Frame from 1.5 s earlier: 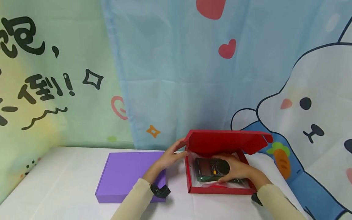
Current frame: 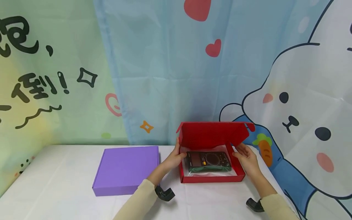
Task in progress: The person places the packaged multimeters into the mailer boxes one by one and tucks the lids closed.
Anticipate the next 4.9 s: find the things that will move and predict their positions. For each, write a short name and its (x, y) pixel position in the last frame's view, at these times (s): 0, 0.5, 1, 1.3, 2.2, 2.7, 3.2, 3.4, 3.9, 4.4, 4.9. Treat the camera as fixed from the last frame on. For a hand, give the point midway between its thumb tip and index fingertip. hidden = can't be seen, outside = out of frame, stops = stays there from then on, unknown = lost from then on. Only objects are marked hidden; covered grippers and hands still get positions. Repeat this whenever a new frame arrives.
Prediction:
red mailer box: (212, 152) (212, 152) (212, 152) (212, 153) (213, 159) (213, 161) (211, 162) stops
left hand: (193, 143) (192, 136) (188, 128) (192, 128) (196, 136) (196, 144) (201, 156) (201, 161) (197, 165) (197, 170) (197, 172)
right hand: (244, 144) (243, 143) (250, 138) (261, 124) unknown

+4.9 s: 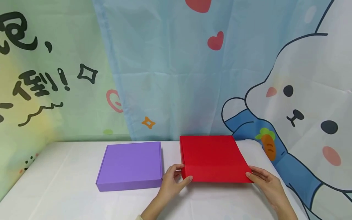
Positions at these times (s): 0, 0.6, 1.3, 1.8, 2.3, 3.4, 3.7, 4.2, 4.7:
right hand: (254, 165) (255, 169) (256, 171) (256, 171) (256, 169) (255, 171) stops

